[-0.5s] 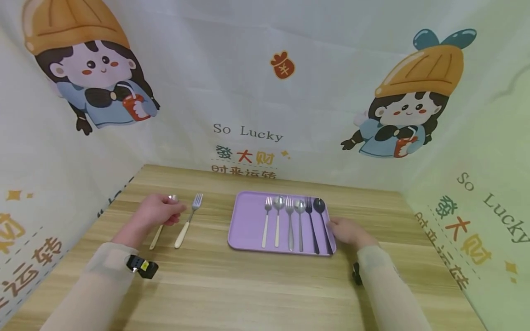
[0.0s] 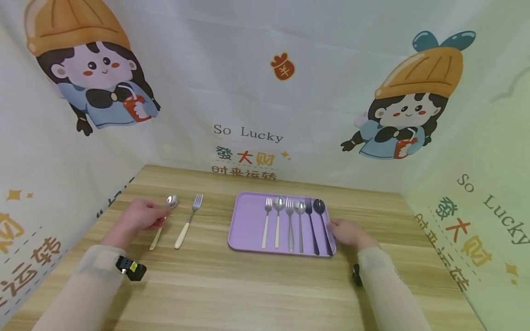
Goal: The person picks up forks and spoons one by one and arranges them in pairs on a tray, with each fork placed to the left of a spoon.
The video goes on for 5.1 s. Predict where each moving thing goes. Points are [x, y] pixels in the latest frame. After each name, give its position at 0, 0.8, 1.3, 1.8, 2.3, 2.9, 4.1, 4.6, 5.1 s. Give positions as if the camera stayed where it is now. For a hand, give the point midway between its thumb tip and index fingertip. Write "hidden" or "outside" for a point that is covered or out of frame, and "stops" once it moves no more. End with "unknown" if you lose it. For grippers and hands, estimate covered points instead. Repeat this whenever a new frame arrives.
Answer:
metal spoon with cream handle: [164, 220] [164, 220] [164, 220] [163, 220] [163, 221] [161, 217] [240, 212] [254, 219] [255, 220]
left hand: [168, 212] [161, 218] [163, 222] [161, 224] [162, 224] [161, 219] [236, 215] [246, 221] [247, 222]

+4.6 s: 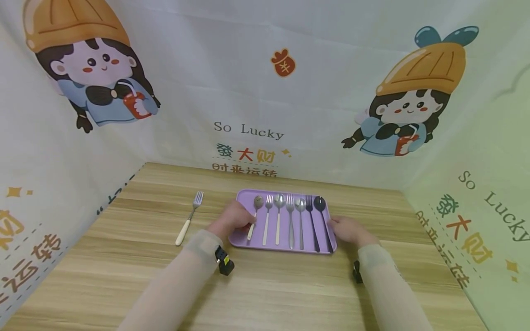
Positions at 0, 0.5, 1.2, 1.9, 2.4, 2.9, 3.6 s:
metal fork with cream handle: [190, 218] [190, 218] [190, 218] [190, 218] [190, 218] [190, 218] [212, 212]
left hand: [247, 219] [248, 220] [248, 221] [241, 215] [220, 208] [188, 220] [207, 216]

